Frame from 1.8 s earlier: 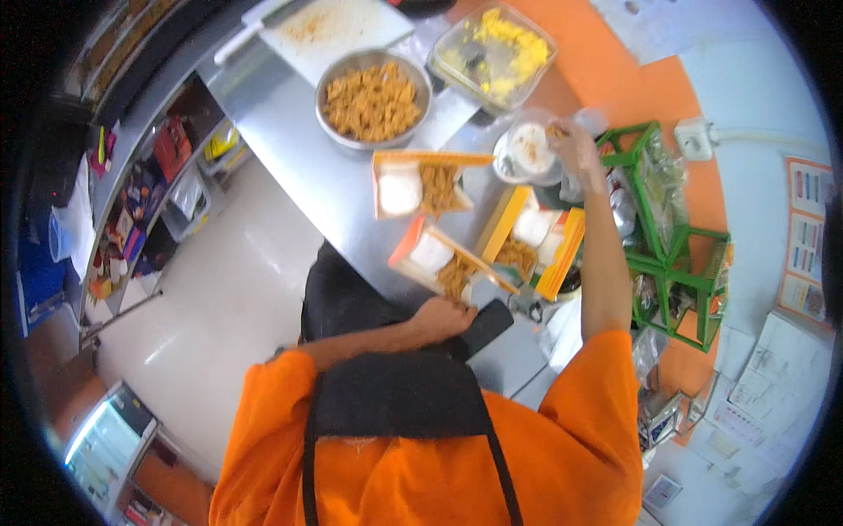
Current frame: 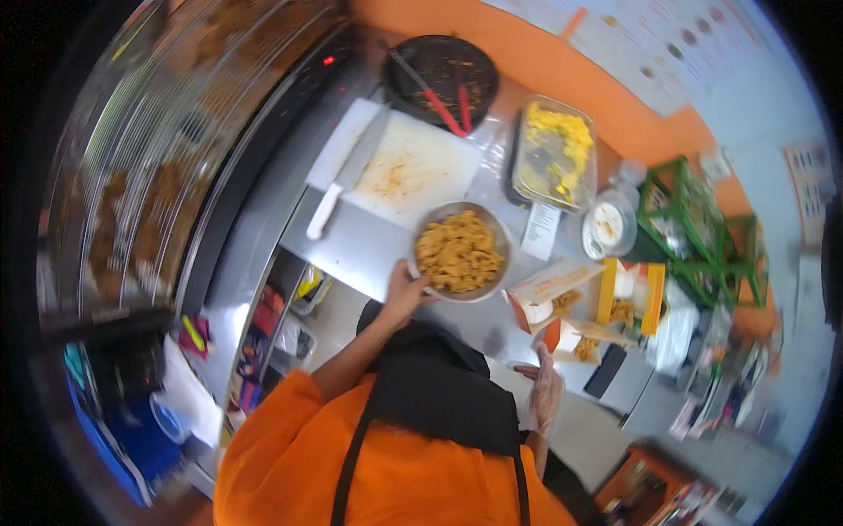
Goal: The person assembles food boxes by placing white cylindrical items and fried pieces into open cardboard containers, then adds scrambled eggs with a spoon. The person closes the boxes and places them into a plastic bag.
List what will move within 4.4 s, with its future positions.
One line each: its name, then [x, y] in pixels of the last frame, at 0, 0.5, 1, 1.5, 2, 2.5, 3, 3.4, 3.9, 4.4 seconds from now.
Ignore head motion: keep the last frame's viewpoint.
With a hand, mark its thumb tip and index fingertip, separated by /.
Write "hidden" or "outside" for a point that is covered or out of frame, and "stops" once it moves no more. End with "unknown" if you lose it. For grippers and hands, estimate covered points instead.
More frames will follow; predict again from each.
steel bowl of fried pieces: [460, 251] [285, 209] [282, 189] stops
orange cardboard food box: [551, 297] [551, 297] [557, 289] [543, 283] [518, 268] [493, 264] [473, 262] [475, 260] [475, 261] [477, 251]
orange cardboard food box: [581, 342] [581, 342] [581, 342] [581, 342] [581, 342] [577, 335] [534, 294] [525, 283] stops
orange cardboard food box: [630, 296] [630, 296] [630, 296] [630, 296] [630, 296] [630, 296] [630, 296] [628, 285] [601, 307] [556, 293]
left hand: [430, 275]/[422, 266] [273, 250]/[266, 248] [269, 222]/[272, 216] [470, 275]/[471, 251] [484, 272]/[480, 266] [459, 272]/[452, 269] [442, 279]/[433, 273] [437, 294]/[424, 274] [456, 304]/[440, 294] [458, 280]/[428, 274]
right hand: [550, 357]/[541, 347] [499, 298]/[488, 279] [542, 322]/[526, 333] [514, 311]/[513, 319] [534, 274]/[534, 279] [567, 356]/[567, 360] [540, 309]/[538, 310] [603, 301]/[605, 304] [602, 337]/[603, 338] [587, 290]/[586, 279]

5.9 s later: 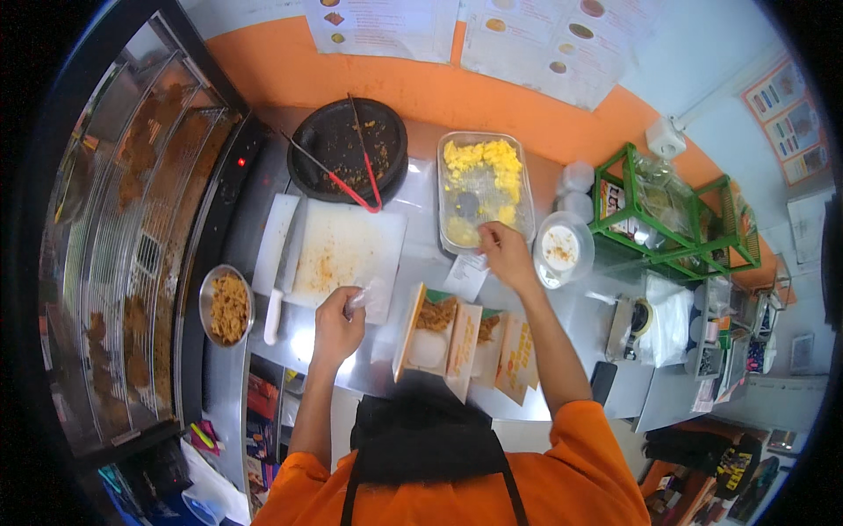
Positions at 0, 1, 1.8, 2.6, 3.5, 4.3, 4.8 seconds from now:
tray of scrambled eggs: [485, 192] [484, 184] [478, 190] [467, 196] [473, 203] stops
gray measuring scoop with metal handle: [468, 208] [498, 179] [493, 223] [448, 238] [460, 226] [461, 241] [469, 242]
left hand: [362, 305]/[362, 295] [471, 240]/[461, 246] [453, 236]/[447, 241] [436, 250]/[422, 241] [443, 253]/[424, 240] [452, 241]/[428, 236] [450, 236]/[428, 230]
right hand: [473, 241]/[468, 241] [502, 216]/[511, 195] [515, 235]/[517, 233] [478, 249]/[463, 244] [477, 251]/[477, 246] [487, 245]/[479, 247] [497, 242]/[491, 243]

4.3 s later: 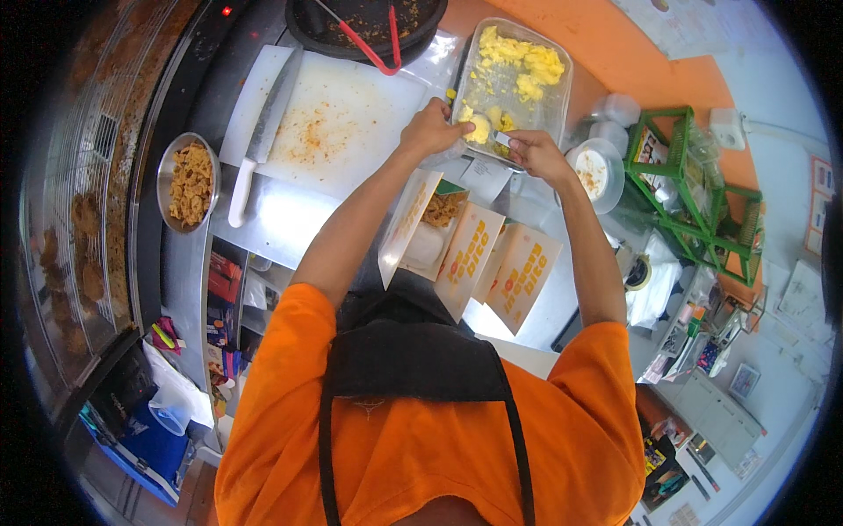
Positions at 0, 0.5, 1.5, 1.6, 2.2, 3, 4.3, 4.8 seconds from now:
orange cardboard food box: [423, 227] [423, 227] [423, 203] [424, 198] [406, 190] [414, 193] stops
gray measuring scoop with metal handle: [482, 130] [490, 133] [472, 222] [462, 214] [436, 194] [436, 193] [420, 221] [421, 218]
left hand: [472, 128]/[443, 115] [470, 121]/[444, 108] [429, 232]/[400, 223] [434, 226]/[397, 210] [419, 225]/[400, 209] [418, 224]/[392, 214] [419, 238]/[384, 217] [419, 239]/[383, 218]
right hand: [511, 144]/[500, 142] [523, 143]/[513, 141] [509, 247]/[493, 243] [502, 234]/[489, 231] [477, 178]/[468, 182] [473, 184]/[461, 184] [474, 211]/[444, 208] [478, 214]/[449, 209]

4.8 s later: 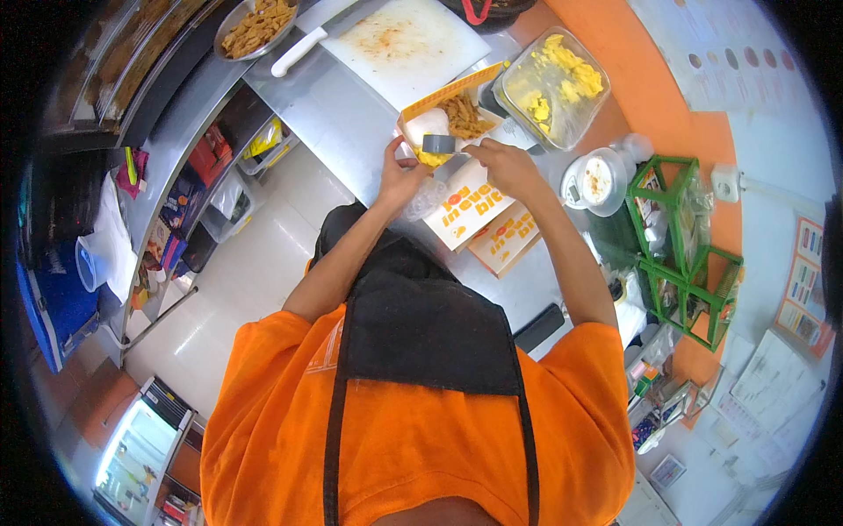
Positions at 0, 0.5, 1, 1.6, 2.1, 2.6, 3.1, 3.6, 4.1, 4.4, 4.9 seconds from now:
gray measuring scoop with metal handle: [441, 145] [445, 144] [546, 114] [531, 108] [516, 102] [529, 113] [509, 102] [517, 91] [512, 99] [547, 124] [519, 207]
crumpled clear plastic glove: [424, 199] [421, 203] hidden hidden hidden hidden hidden hidden hidden hidden [405, 277]
left hand: [428, 169]/[401, 142] [431, 170]/[404, 141] [500, 121]/[500, 94] [502, 111]/[496, 78] [498, 111]/[503, 84] [485, 115]/[499, 80] [473, 112]/[499, 79] [480, 124]/[499, 79] [481, 121]/[501, 81] [479, 116]/[503, 89] [437, 235]/[415, 225]
right hand: [494, 161]/[470, 146] [495, 164]/[472, 148] [533, 136]/[532, 136] [531, 132]/[530, 126] [534, 119]/[523, 117] [518, 132]/[519, 136] [532, 120]/[521, 116] [519, 124]/[518, 120] [535, 118]/[524, 118] [571, 144]/[560, 145] [556, 214]/[544, 213]

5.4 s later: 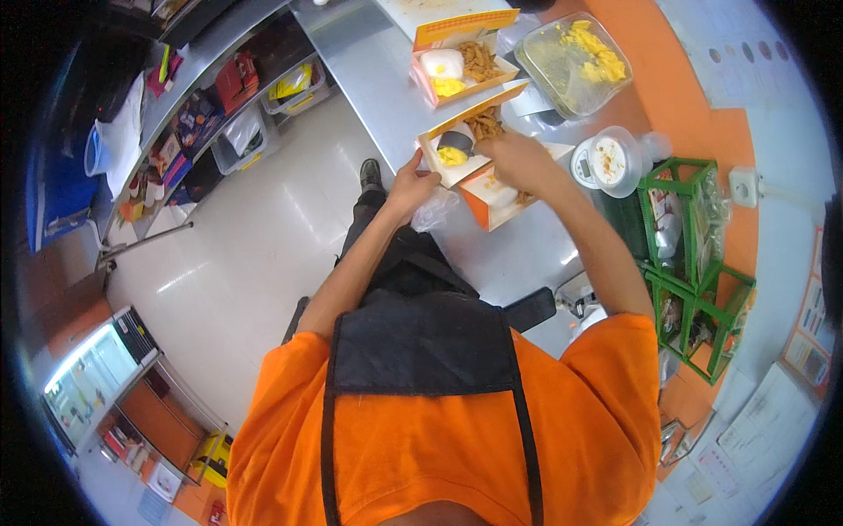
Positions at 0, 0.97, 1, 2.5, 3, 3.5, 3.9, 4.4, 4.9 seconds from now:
tray of scrambled eggs: [574, 64] [574, 64] [574, 64] [574, 64] [586, 70] [585, 74] [587, 76] [586, 75] [596, 94]
gray measuring scoop with metal handle: [457, 143] [533, 124] [544, 116] [595, 83] [603, 85] hidden hidden hidden [582, 104]
crumpled clear plastic glove: [433, 209] [366, 209] [357, 202] hidden hidden hidden hidden hidden hidden
left hand: [437, 177]/[418, 152] [398, 174]/[402, 149] [383, 169]/[393, 146] [519, 89]/[525, 92] [535, 94]/[538, 82] [546, 83]/[542, 68] [547, 84]/[542, 68] [551, 88]/[544, 72] [547, 81]/[552, 69]
right hand: [489, 160]/[478, 145] [558, 153]/[549, 146] [573, 145]/[564, 141] [583, 103]/[585, 104] [585, 96]/[589, 100] [584, 99]/[583, 101] [573, 91]/[579, 87] [578, 105]/[584, 106] [584, 116]/[586, 131]

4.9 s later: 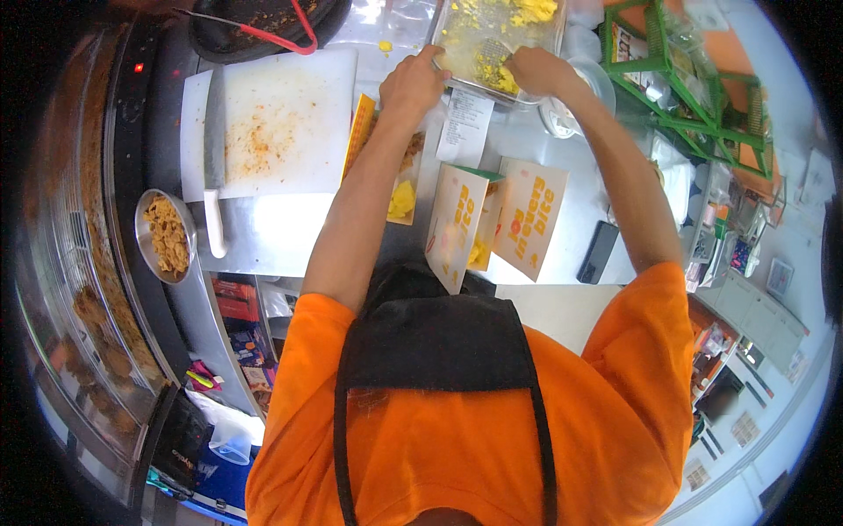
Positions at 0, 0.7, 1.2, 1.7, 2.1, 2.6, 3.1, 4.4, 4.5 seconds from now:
tray of scrambled eggs: [499, 39] [501, 34] [503, 35] [504, 32] [503, 28] [496, 14] stops
gray measuring scoop with metal handle: [493, 54] [478, 57] [465, 66] [479, 53] [485, 23] outside [467, 5] [465, 63] [467, 64]
right hand: [509, 67]/[521, 74] [486, 72]/[488, 78] [494, 87]/[487, 85] [502, 71]/[491, 73] [480, 59]/[490, 41] [485, 27]/[496, 2] [471, 40]/[468, 25] [496, 68]/[481, 66] [498, 67]/[484, 68]

